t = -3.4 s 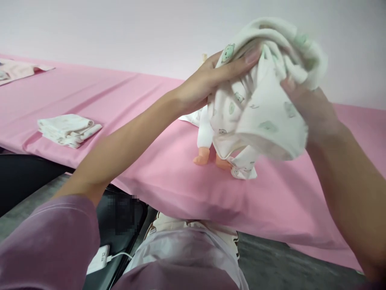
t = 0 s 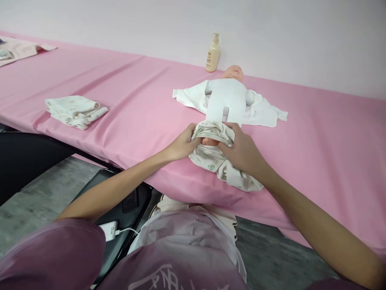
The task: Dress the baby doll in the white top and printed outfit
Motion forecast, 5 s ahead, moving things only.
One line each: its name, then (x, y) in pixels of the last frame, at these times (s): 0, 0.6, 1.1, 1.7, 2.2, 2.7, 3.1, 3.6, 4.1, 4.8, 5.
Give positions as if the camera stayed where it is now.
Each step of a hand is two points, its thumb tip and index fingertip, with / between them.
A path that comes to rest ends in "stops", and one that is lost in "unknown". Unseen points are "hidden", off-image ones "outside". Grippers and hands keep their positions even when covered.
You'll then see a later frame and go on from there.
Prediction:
white printed baby pants: (220, 157) (225, 146) (226, 149) (228, 151) (232, 149) (237, 145) (234, 148) (235, 146) (238, 141) (239, 139) (234, 139)
left hand: (203, 135)/(205, 128) (212, 119)/(212, 121) (206, 131)/(206, 128) (238, 127)/(237, 122) (235, 126)/(244, 117) (238, 126)/(238, 122) (242, 122)/(248, 113) (244, 125)/(241, 131) (231, 139)/(235, 136) (227, 140)/(237, 138) (230, 136)/(238, 135)
right hand: (218, 143)/(221, 126) (220, 125)/(221, 121) (233, 133)/(232, 128) (240, 132)/(231, 132) (249, 129)/(237, 125) (262, 120)/(242, 122) (250, 141)/(239, 142) (253, 136)/(239, 137) unknown

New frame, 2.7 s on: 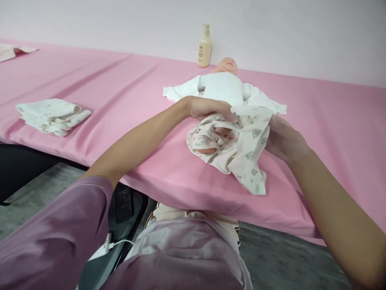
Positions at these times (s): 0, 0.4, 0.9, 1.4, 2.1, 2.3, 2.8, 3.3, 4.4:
white printed baby pants: (234, 145) (231, 148) (232, 146) (235, 141) (235, 138) (231, 139) (238, 136) (238, 136) (230, 133)
left hand: (234, 123)/(235, 118) (239, 118)/(245, 109) (240, 122)/(238, 129) (227, 139)/(231, 135) (222, 140)/(234, 137) (225, 135)/(234, 133) (217, 146)/(234, 140) (223, 146)/(237, 140) (225, 139)/(234, 135)
right hand: (261, 115)/(239, 118) (249, 140)/(236, 141) (252, 134)/(236, 135) unknown

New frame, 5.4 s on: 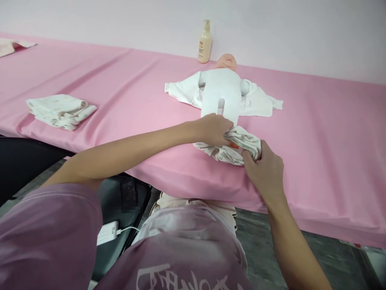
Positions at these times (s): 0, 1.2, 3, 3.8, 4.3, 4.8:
white printed baby pants: (232, 147) (229, 137) (223, 127) (227, 119) (225, 125) (224, 127)
left hand: (231, 145)/(224, 137) (226, 130)/(226, 114) (216, 99)/(212, 111) (221, 85)/(216, 91) (218, 94)/(204, 103) (212, 114)/(203, 115)
right hand: (245, 150)/(249, 151) (235, 138)/(243, 121) (239, 105)/(232, 115) unknown

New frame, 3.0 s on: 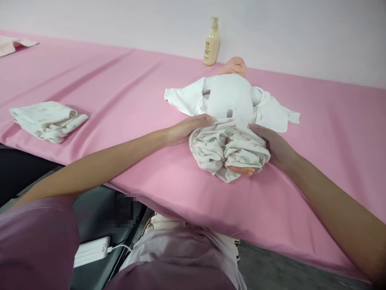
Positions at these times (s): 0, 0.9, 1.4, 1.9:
white printed baby pants: (228, 148) (232, 137) (230, 144) (229, 147)
left hand: (220, 118)/(215, 128) (228, 97)/(221, 104) (224, 107)/(207, 117) (215, 132)/(205, 131)

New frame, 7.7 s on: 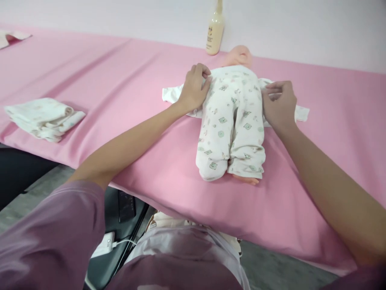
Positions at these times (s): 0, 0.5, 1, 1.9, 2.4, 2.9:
left hand: (216, 81)/(217, 76) (207, 123)/(206, 118) (211, 119)/(210, 118) (208, 121)/(210, 118) (208, 147)/(201, 146) (224, 78)/(220, 74)
right hand: (263, 90)/(270, 88) (256, 133)/(260, 131) unknown

